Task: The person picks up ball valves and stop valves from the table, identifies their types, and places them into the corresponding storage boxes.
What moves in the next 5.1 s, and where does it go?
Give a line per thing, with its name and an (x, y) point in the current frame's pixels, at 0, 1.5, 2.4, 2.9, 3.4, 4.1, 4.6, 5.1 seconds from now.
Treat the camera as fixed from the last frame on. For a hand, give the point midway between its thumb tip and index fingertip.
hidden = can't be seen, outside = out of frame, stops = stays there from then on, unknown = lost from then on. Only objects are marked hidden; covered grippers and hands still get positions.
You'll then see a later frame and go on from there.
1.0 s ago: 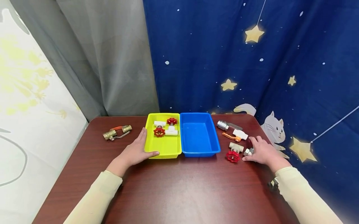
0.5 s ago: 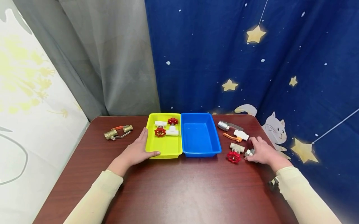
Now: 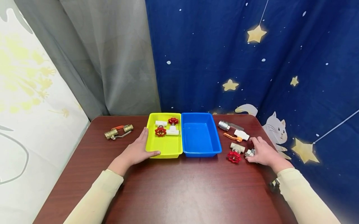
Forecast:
steel stop valve with red handwheel: (251, 151) (243, 141) (219, 136) (206, 135) (194, 135) (172, 135) (164, 137) (159, 138)
right hand: (245, 151) (236, 139) (211, 135) (197, 135) (185, 133) (164, 134) (156, 136) (151, 136)

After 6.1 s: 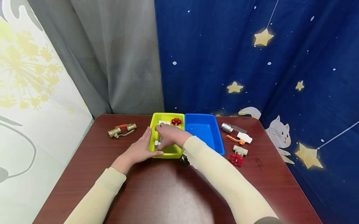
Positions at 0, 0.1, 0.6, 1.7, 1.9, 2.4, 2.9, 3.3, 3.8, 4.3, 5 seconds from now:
right hand: (153, 141) (153, 141) (153, 144) (151, 144) (151, 145) (152, 145) (152, 143) (157, 137) (177, 130) (203, 133) (227, 140)

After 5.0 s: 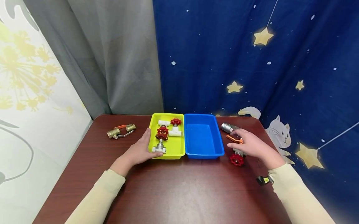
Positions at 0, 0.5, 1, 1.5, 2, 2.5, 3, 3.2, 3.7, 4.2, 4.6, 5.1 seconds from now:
beige stop valve with red handwheel: (238, 156) (238, 156) (238, 155) (237, 154) (236, 154) (236, 154) (237, 152) (237, 151) (238, 150) (238, 148) (237, 145) (235, 143)
right hand: (227, 140) (232, 145) (232, 152) (231, 154) (231, 156) (230, 156) (231, 154) (231, 152) (232, 150) (232, 147) (231, 145) (228, 142)

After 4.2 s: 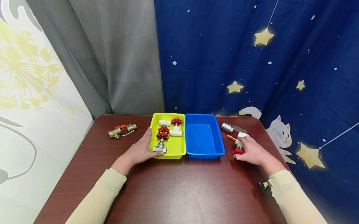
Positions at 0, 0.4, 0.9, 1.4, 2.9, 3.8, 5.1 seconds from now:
beige stop valve with red handwheel: (239, 147) (238, 145) (235, 143) (232, 140) (208, 132) (189, 132) (173, 137)
right hand: (233, 147) (232, 145) (229, 141) (225, 140) (201, 133) (182, 132) (167, 138)

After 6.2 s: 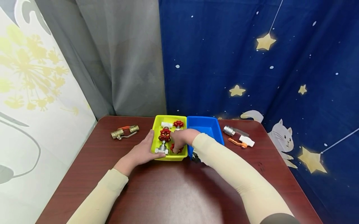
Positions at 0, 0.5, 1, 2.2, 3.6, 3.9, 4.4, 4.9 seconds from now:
right hand: (170, 147) (170, 150) (169, 148) (168, 139) (197, 137) (207, 136) (221, 136) (232, 135)

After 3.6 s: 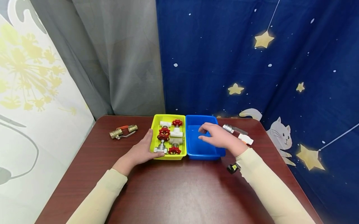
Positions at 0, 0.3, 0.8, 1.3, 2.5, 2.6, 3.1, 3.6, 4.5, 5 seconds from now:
white ball valve with orange lever: (245, 140) (245, 140) (245, 140) (245, 140) (242, 139) (242, 139) (242, 139) (241, 139) (242, 139) (240, 135)
right hand: (196, 135) (206, 135) (220, 135) (231, 134) (236, 136) (236, 137) (238, 139) (238, 139) (238, 140) (237, 135)

